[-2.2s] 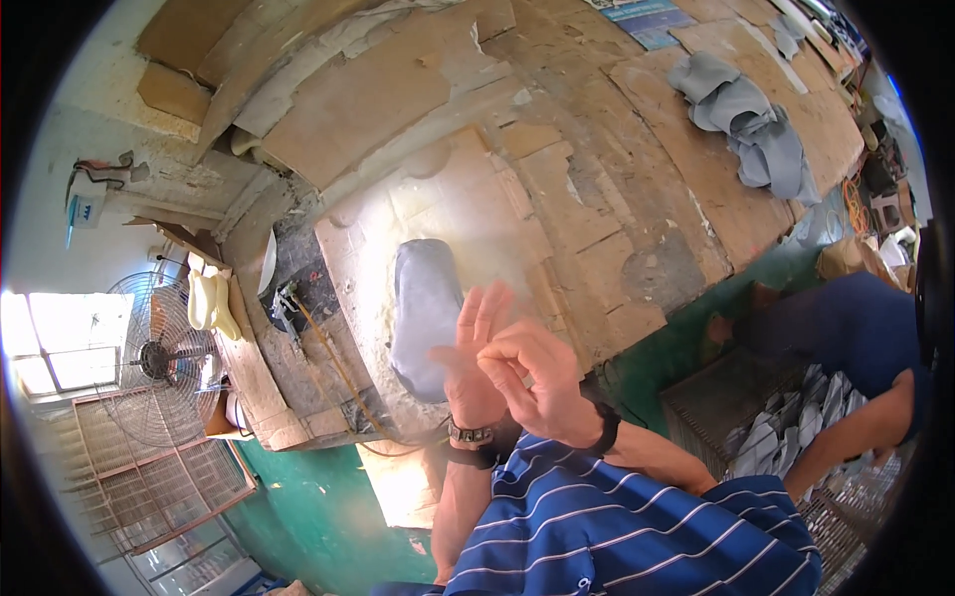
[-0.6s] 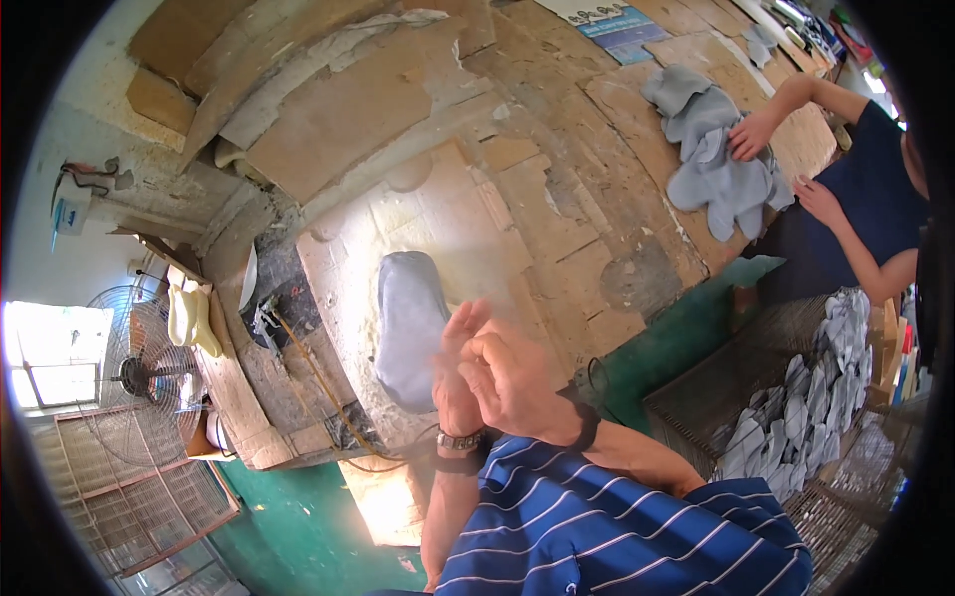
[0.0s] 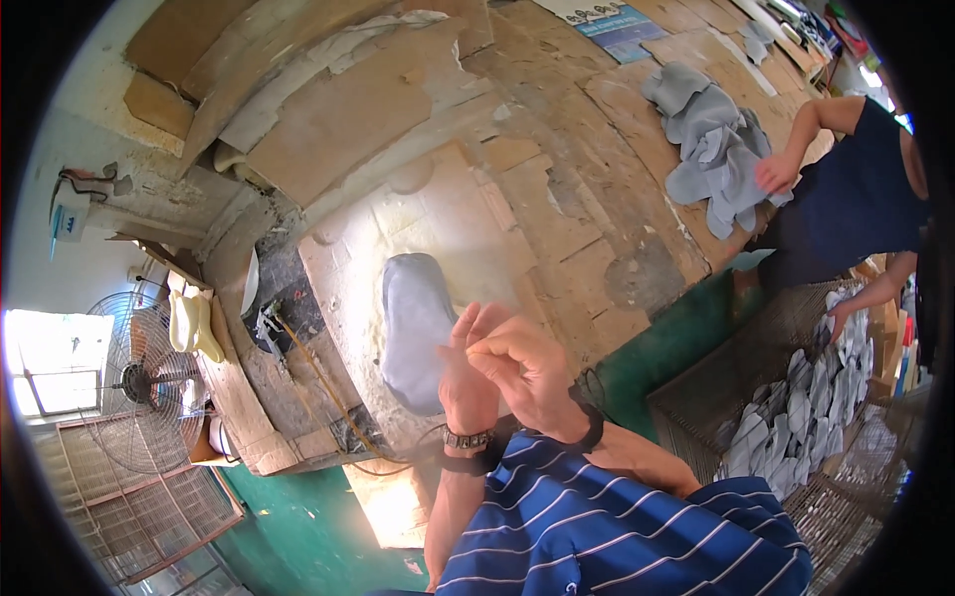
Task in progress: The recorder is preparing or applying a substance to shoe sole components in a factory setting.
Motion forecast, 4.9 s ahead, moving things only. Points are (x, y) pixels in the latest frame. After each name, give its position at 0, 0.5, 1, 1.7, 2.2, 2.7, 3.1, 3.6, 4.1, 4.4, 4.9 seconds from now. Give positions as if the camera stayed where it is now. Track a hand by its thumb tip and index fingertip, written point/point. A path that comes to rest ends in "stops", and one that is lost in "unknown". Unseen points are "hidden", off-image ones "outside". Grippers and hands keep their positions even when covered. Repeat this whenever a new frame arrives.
left hand: (435, 348)/(475, 307) (432, 343)/(472, 309) (448, 357)/(465, 318) (390, 356)/(439, 322) (398, 367)/(428, 348) (390, 371)/(419, 349) (379, 398)/(415, 340) (373, 504)/(401, 407) (347, 535)/(348, 443) (357, 535)/(354, 446) (339, 535)/(325, 477)
right hand: (477, 359)/(481, 355) (470, 368)/(474, 370) (463, 355)/(461, 350) (511, 329)/(493, 331) (509, 321)/(494, 291) (526, 327)/(509, 308) (530, 377)/(532, 371) (412, 461)/(391, 439) (357, 514)/(367, 509) (353, 509)/(381, 519) (351, 533)/(335, 510)

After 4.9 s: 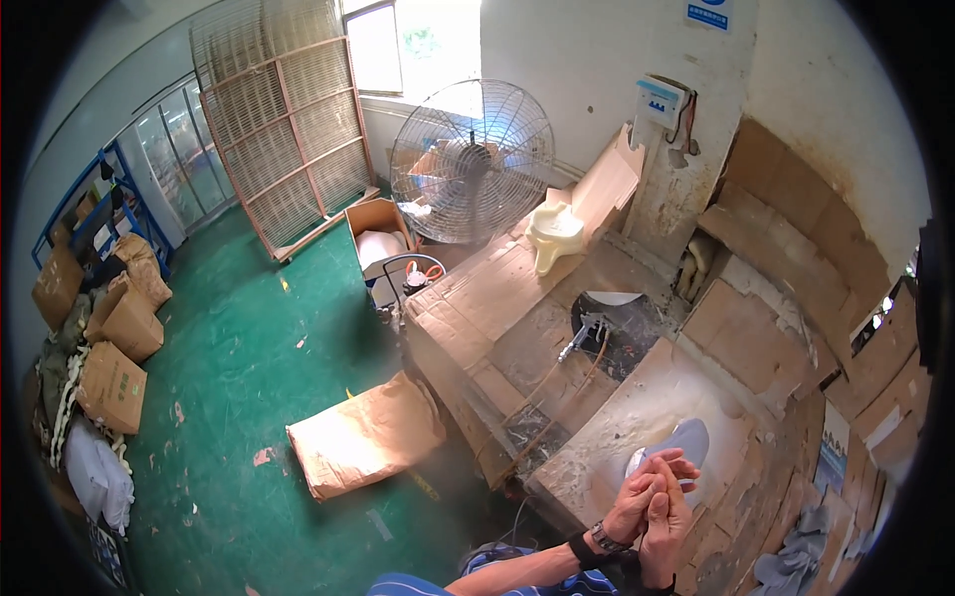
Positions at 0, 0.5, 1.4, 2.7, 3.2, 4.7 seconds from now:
left hand: (658, 480)/(681, 452) (673, 493)/(677, 473) (655, 476)/(635, 429) (624, 549)/(666, 513) (631, 558)/(682, 493) (637, 552)/(682, 490)
right hand: (659, 489)/(652, 467) (697, 484)/(654, 497) (656, 497)/(664, 490) (635, 555)/(637, 551) (647, 544)/(653, 542) (634, 550)/(640, 545)

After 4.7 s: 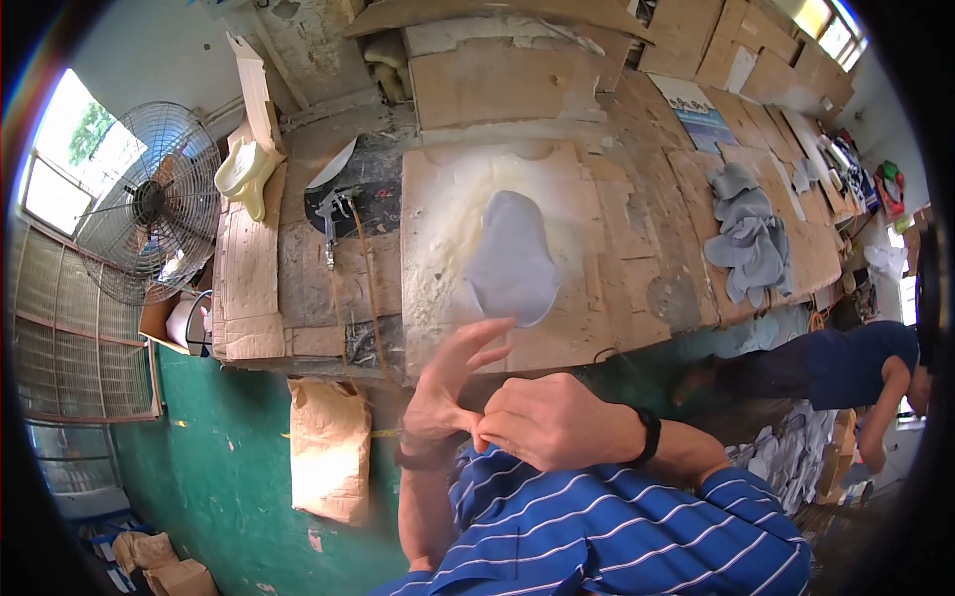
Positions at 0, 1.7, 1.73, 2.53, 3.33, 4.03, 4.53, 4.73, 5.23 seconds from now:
left hand: (488, 449)/(496, 322) (470, 411)/(492, 308) (467, 408)/(488, 303) (440, 412)/(479, 298) (353, 369)/(442, 289) (395, 378)/(448, 296) (427, 352)/(491, 295) (440, 351)/(486, 293) (487, 323)/(502, 293)
right hand: (493, 437)/(492, 431) (469, 397)/(471, 397) (469, 390)/(471, 391) (468, 400)/(469, 399) (470, 372)/(474, 367) (442, 378)/(445, 371) (483, 374)/(486, 376) (479, 362)/(485, 359) (515, 360)/(525, 356)

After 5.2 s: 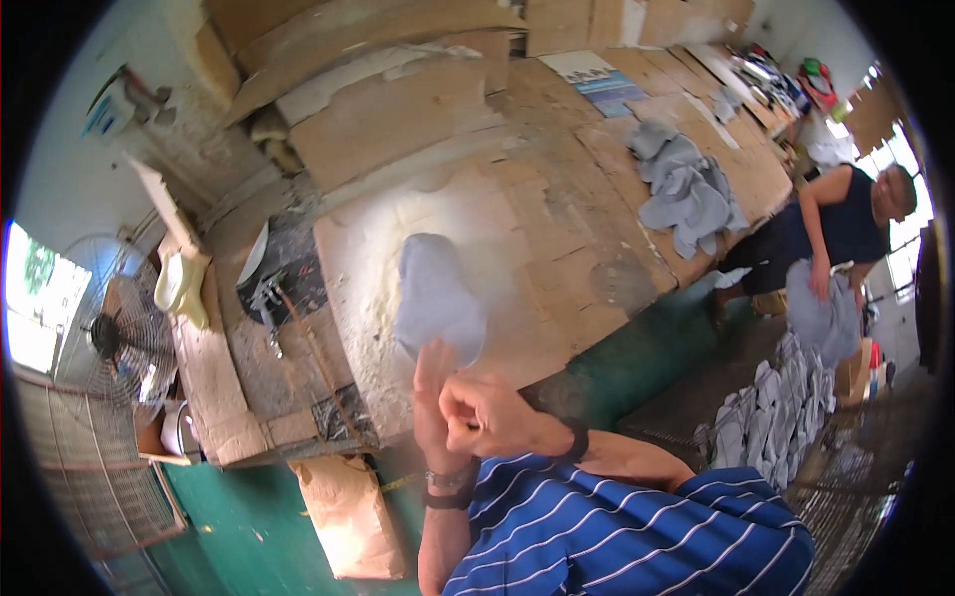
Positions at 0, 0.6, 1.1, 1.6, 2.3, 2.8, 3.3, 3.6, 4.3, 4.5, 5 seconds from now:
left hand: (412, 389)/(426, 349) (438, 342)/(461, 328) (434, 350)/(442, 337) (449, 316)/(455, 310) (497, 267)/(500, 266) (481, 285)/(480, 310) (456, 361)/(447, 362) (456, 380)/(448, 380) (500, 311)/(525, 330) (520, 296)/(499, 305) (470, 281)/(468, 285)
right hand: (446, 420)/(453, 415) (544, 332)/(546, 343) (498, 289)/(501, 292) (498, 287)/(500, 287) (574, 352)/(573, 356) (544, 338)/(545, 331) (539, 342)/(538, 328) (511, 346)/(507, 327) (559, 362)/(557, 351) (548, 324)/(545, 299) (519, 332)/(510, 306)

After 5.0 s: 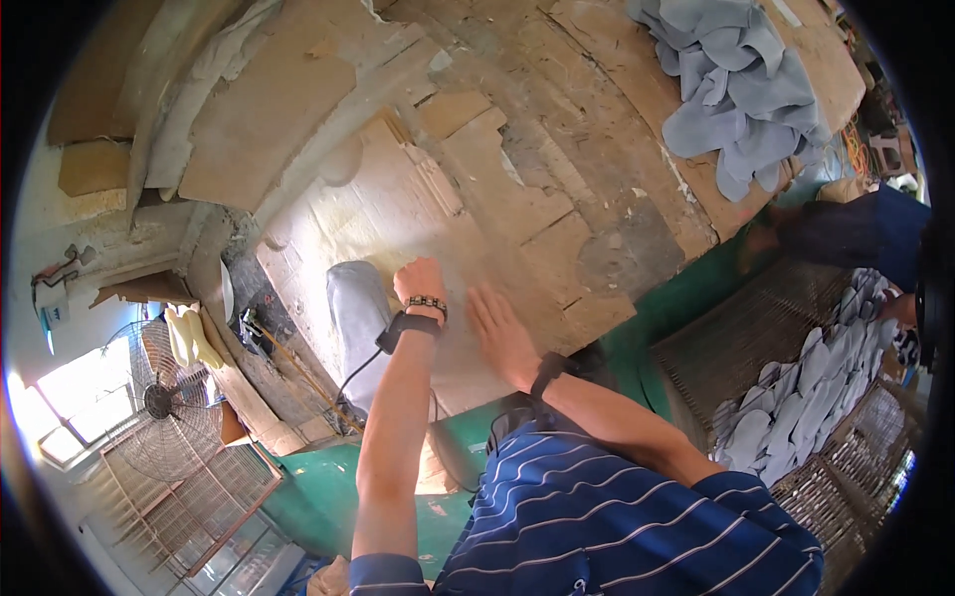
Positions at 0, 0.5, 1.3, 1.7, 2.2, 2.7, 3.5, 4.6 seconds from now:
left hand: (425, 273)/(425, 277) (408, 281)/(409, 287) (439, 274)/(458, 301) (453, 282)/(467, 310) (439, 284)/(433, 295) (441, 276)/(453, 302) (452, 337)/(489, 342) (400, 575)/(388, 576)
right hand: (487, 337)/(473, 305) (484, 336)/(471, 303) (481, 337)/(475, 308) (482, 336)/(474, 305) (484, 338)/(473, 304) (477, 337)/(467, 305) (491, 329)/(481, 292) (395, 563)/(402, 560)

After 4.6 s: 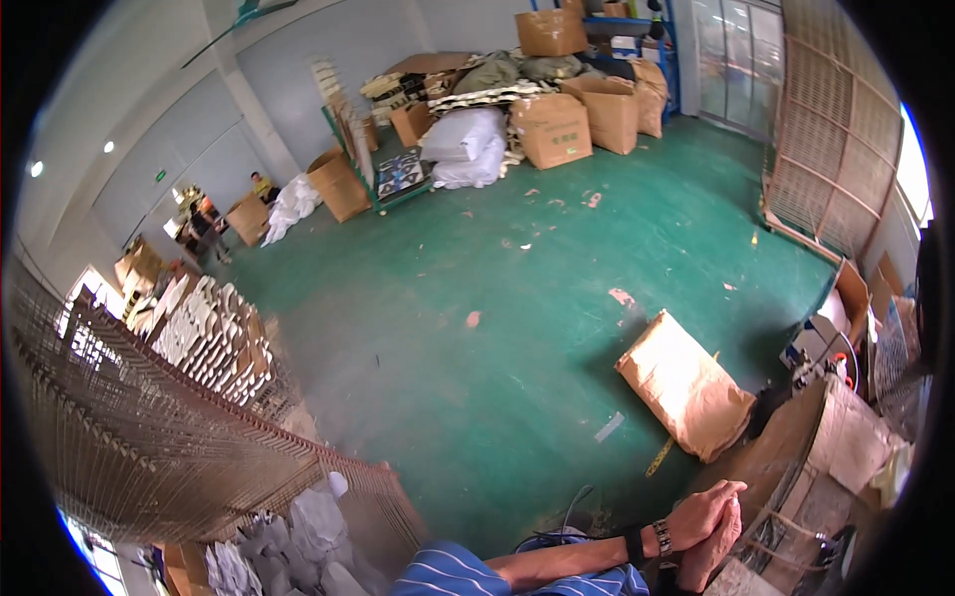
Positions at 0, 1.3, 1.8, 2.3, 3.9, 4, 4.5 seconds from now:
left hand: (728, 506)/(742, 482) (670, 395)/(666, 364) (535, 330)/(509, 309) (449, 345)/(426, 326) (314, 279)/(304, 274) (313, 280)/(303, 275) (292, 279)/(287, 277)
right hand: (731, 507)/(721, 495) (673, 383)/(658, 389) (528, 332)/(519, 336) (440, 337)/(434, 349) (316, 278)/(319, 278) (315, 279)/(318, 280) (292, 282)/(296, 280)

